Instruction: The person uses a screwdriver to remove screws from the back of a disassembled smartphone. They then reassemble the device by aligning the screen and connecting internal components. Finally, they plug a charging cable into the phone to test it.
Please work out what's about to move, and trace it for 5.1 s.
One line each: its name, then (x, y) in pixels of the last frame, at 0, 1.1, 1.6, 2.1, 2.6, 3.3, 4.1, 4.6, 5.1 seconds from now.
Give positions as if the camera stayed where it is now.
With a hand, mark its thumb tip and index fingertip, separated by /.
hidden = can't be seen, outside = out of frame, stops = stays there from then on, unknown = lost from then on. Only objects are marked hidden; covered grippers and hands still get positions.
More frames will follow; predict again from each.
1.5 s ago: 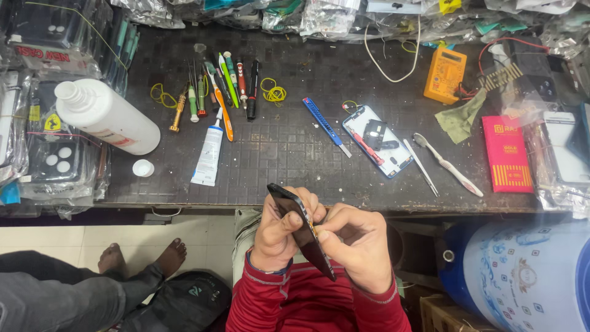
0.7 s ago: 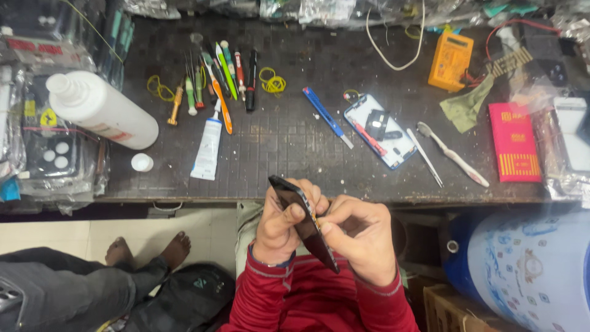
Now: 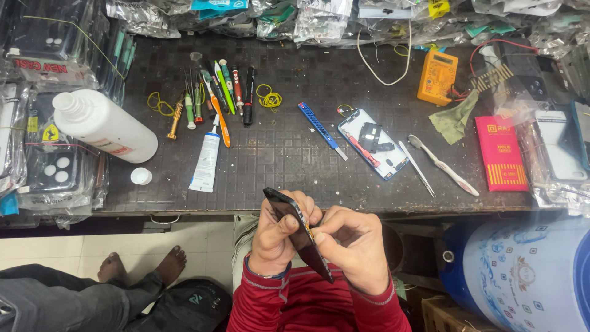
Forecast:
left hand: (292, 222)/(296, 220) (291, 220)/(295, 216) (288, 220)/(291, 217) (290, 218)/(292, 214) (289, 216)/(293, 212) (289, 213)/(293, 212) stops

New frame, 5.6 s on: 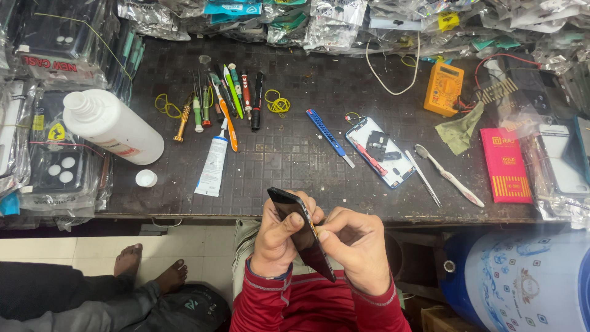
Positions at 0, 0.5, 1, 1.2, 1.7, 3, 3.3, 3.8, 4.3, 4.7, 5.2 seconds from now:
black smartphone without back cover: (302, 234) (303, 234) (303, 235) (303, 233) (306, 219) (306, 198) (316, 193) (317, 194) (309, 189) (318, 194) (346, 212)
white charging cable: hidden hidden hidden hidden hidden hidden hidden outside (527, 235) (453, 252) (400, 251)
left hand: (298, 219)/(300, 219) (298, 219)/(301, 219) (296, 219)/(301, 219) (297, 219)/(303, 216) (299, 193)/(306, 194) (292, 176)/(298, 169) (312, 185)/(313, 176) (308, 186)/(313, 173) (305, 187)/(303, 175) (309, 189)/(310, 180) (344, 209)/(334, 192)
right hand: (320, 235)/(322, 237) (321, 235)/(324, 237) (321, 235)/(323, 238) (322, 234)/(323, 237) (328, 218)/(324, 212) (318, 209)/(323, 189) (325, 209)/(334, 195) (523, 216)/(540, 195) (577, 234)/(578, 235) (451, 248)/(456, 239) (401, 257)/(405, 243)

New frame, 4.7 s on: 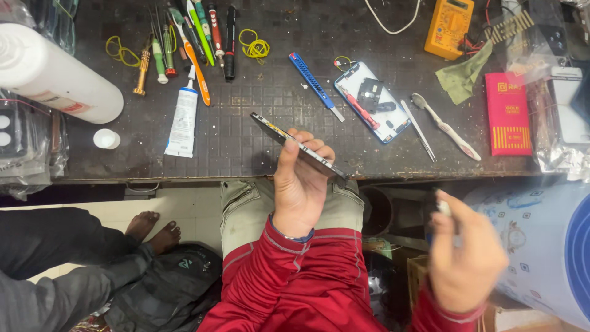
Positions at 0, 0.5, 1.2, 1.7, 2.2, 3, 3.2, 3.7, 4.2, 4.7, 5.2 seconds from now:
black smartphone without back cover: (300, 149) (331, 169) (338, 176) (337, 180) (326, 195) (321, 202) (320, 203) (325, 204) (314, 206) (333, 242) (338, 205)
white charging cable: (443, 207) (387, 208) (390, 213) (391, 218) (385, 229) (384, 235) (384, 235) (388, 256) (386, 255) (416, 284) (417, 260)
left hand: (289, 143)/(291, 134) (328, 165)/(318, 147) (347, 177)/(323, 154) (346, 182)/(324, 162) (327, 202)/(318, 174) (327, 221)/(316, 180) (327, 222)/(314, 181) (318, 212)/(319, 171) (309, 218)/(307, 181) (365, 269)/(382, 249) (369, 236)/(375, 213)
right hand: (442, 203)/(448, 194) (388, 214)/(393, 200) (391, 217)/(395, 205) (389, 220)/(393, 208) (383, 232)/(389, 218) (385, 239)/(394, 235) (385, 238)/(394, 234) (376, 256)/(392, 244) (373, 243)/(384, 227) (387, 250)/(406, 245) (424, 262)/(438, 258)

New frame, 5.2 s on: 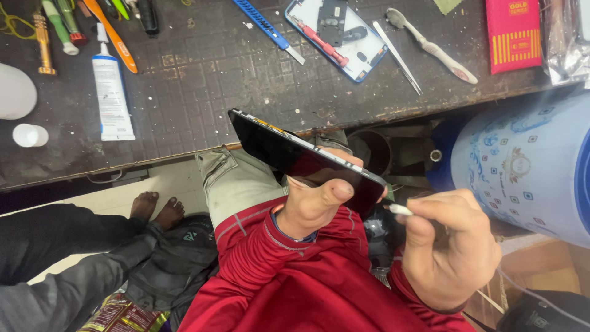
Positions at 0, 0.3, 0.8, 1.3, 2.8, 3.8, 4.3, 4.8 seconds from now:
black smartphone without back cover: (307, 161) (315, 163) (320, 165) (318, 152) (333, 135) stops
white charging cable: (400, 210) (398, 209) (397, 207) (391, 195) (372, 205) stops
left hand: (345, 192)/(351, 163) (354, 192)/(354, 162) (368, 193)/(368, 167) (370, 179)/(368, 162) (371, 181)/(371, 156) stops
right hand: (407, 212)/(424, 204) (403, 205)/(417, 196) (403, 199)/(416, 197) (393, 196)/(403, 191) (288, 221)/(286, 214) (285, 218)/(282, 209) stops

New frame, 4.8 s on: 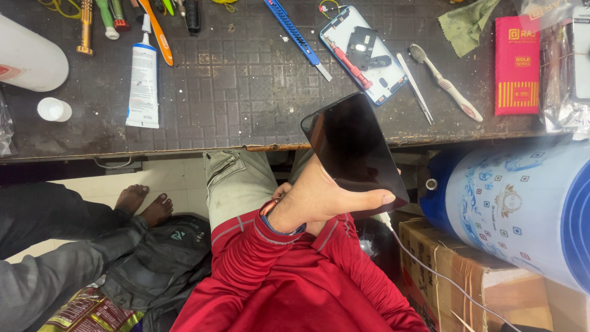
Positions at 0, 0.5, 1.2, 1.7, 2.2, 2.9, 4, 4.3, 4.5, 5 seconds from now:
left hand: (386, 200)/(384, 175) (388, 200)/(386, 176) (382, 200)/(374, 140) (381, 204)/(369, 132) (382, 204)/(369, 133) (379, 204)/(376, 172) (381, 205)/(358, 114) (378, 204)/(357, 113) (377, 205)/(373, 156) (378, 203)/(355, 117)

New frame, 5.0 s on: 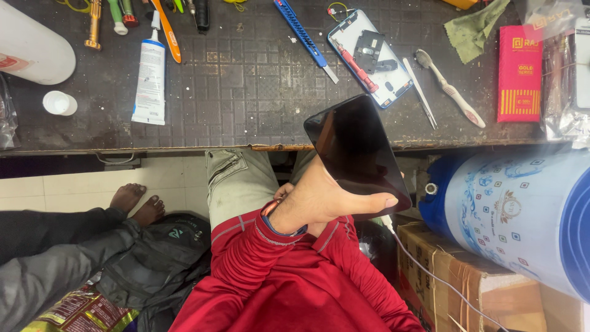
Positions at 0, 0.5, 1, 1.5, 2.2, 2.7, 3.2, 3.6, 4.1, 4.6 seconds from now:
left hand: (390, 202)/(368, 115) (387, 199)/(368, 117) (388, 202)/(371, 117) (389, 202)/(387, 155) (389, 203)/(392, 176) (387, 201)/(387, 175) stops

